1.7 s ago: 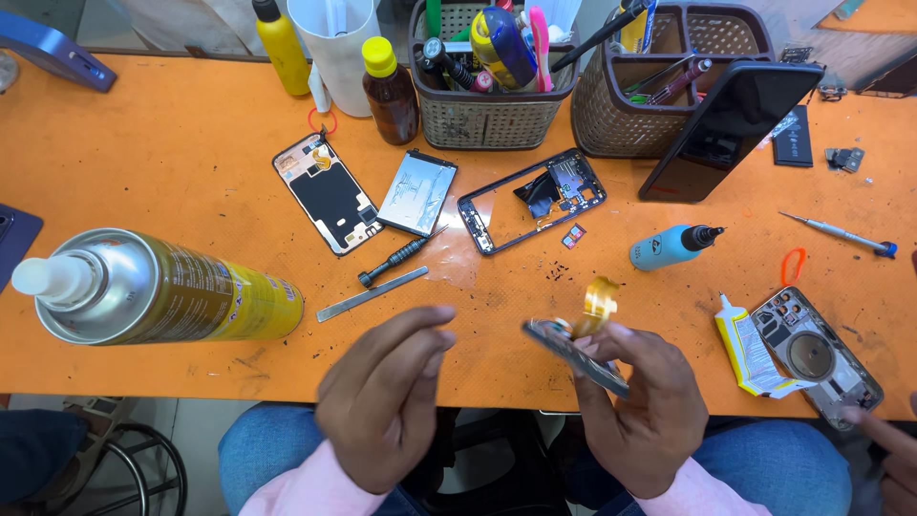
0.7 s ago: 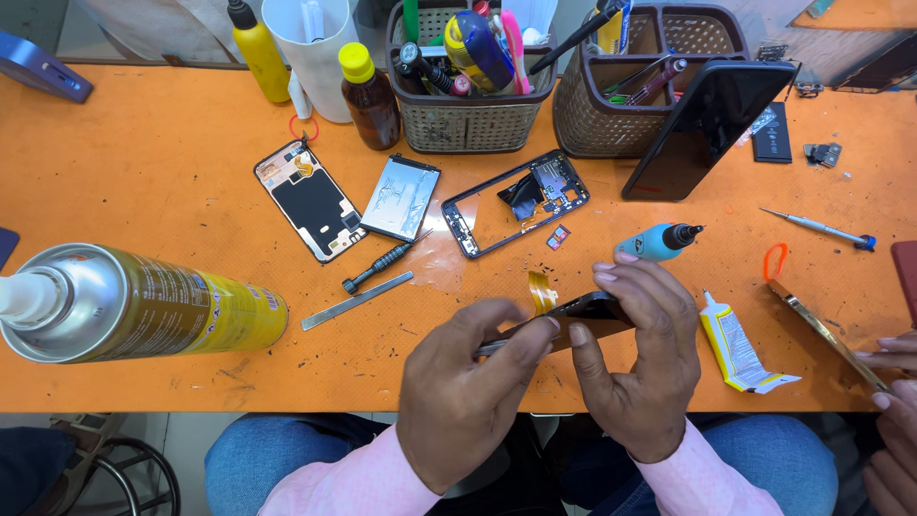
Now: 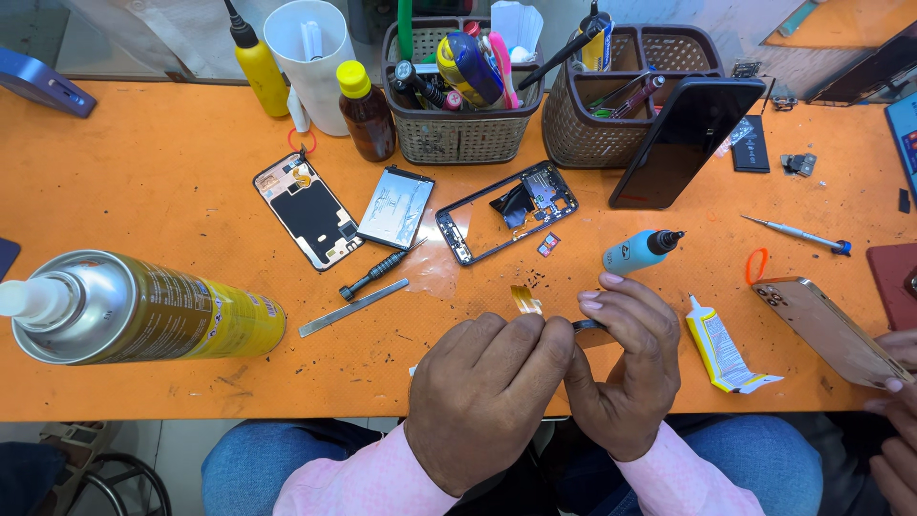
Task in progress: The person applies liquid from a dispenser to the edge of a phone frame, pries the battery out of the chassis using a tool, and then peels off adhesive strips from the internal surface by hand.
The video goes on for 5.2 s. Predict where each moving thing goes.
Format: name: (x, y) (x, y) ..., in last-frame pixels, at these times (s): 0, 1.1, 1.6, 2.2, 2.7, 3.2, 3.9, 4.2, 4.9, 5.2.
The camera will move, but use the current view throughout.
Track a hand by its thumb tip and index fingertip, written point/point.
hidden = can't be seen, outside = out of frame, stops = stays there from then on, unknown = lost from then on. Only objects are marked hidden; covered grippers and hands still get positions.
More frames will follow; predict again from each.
phone display assembly with gold flex cable: (585, 331) (589, 358) (585, 363) (588, 369) (588, 367) (589, 367) (534, 368) (510, 387) (498, 392) (511, 390)
left hand: (558, 356)/(558, 321) (571, 389)/(573, 355) (576, 396)/(573, 373) (570, 405)/(575, 376) (574, 409)/(582, 377) (583, 411)/(586, 383) (498, 406)/(514, 363) (481, 428)/(493, 381) (479, 444)/(486, 398) (481, 443)/(494, 391)
right hand: (550, 339)/(594, 309) (570, 369)/(607, 340) (572, 380)/(615, 349) (602, 393)/(638, 358) (607, 389)/(644, 357) (603, 390)/(641, 357) (540, 368)/(557, 350) (518, 386)/(533, 369) (503, 394)/(545, 389) (499, 394)/(547, 387)

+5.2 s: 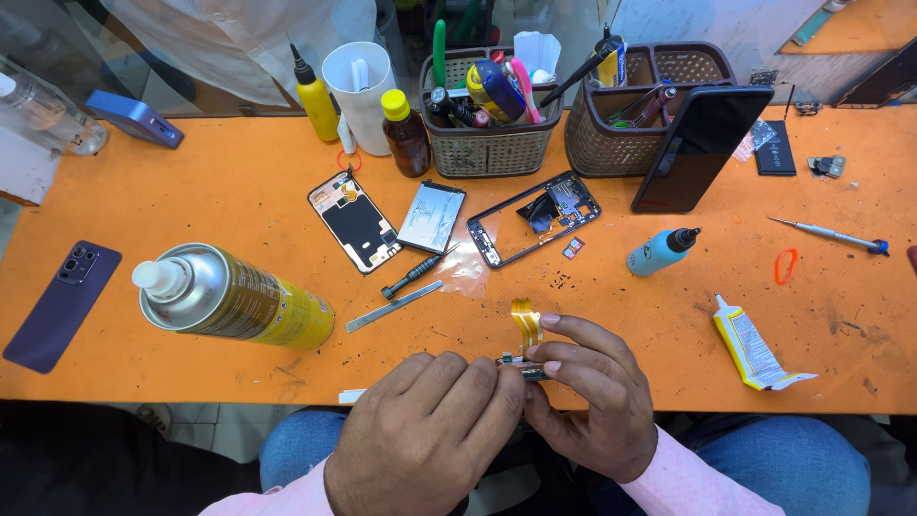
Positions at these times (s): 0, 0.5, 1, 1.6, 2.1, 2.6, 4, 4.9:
left hand: (498, 412)/(508, 365) (500, 417)/(502, 371) (483, 391)/(482, 366) (480, 368)/(491, 352) (473, 379)/(466, 361) (464, 383)/(464, 357) (470, 381)/(460, 364) (473, 376)/(467, 359)
right hand: (518, 378)/(558, 366) (510, 372)/(550, 355) (501, 368)/(537, 338) (501, 360)/(533, 340) (492, 368)/(530, 338) (496, 365)/(530, 342) (490, 378)/(530, 342) (481, 381)/(527, 342)

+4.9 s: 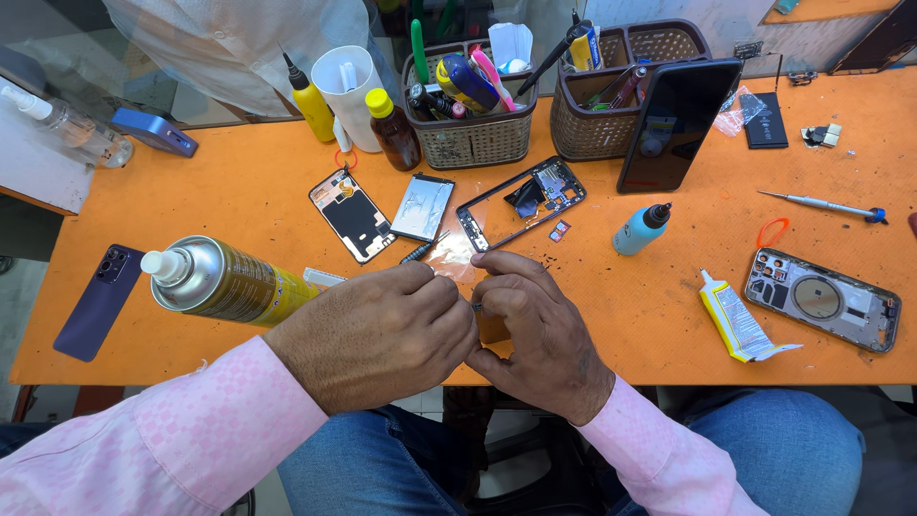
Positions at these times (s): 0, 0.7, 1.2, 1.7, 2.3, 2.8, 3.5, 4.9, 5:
phone display assembly with gold flex cable: (489, 322) (494, 319) (495, 314) (497, 313) (489, 311) (488, 308) (487, 311) (468, 307) (468, 306)
left hand: (437, 339)/(432, 324) (447, 341)/(440, 325) (445, 341)/(446, 317) (454, 330)/(446, 322) (440, 326)/(430, 313) (447, 318)/(431, 308) (447, 318)/(439, 304) (440, 331)/(440, 298) (440, 330)/(440, 296)
right hand: (452, 347)/(485, 305) (452, 335)/(492, 303) (452, 317)/(506, 304) (450, 316)/(501, 297) (457, 324)/(489, 293) (464, 317)/(491, 289) (462, 319)/(482, 284) (458, 322)/(478, 291) (458, 323)/(478, 292)

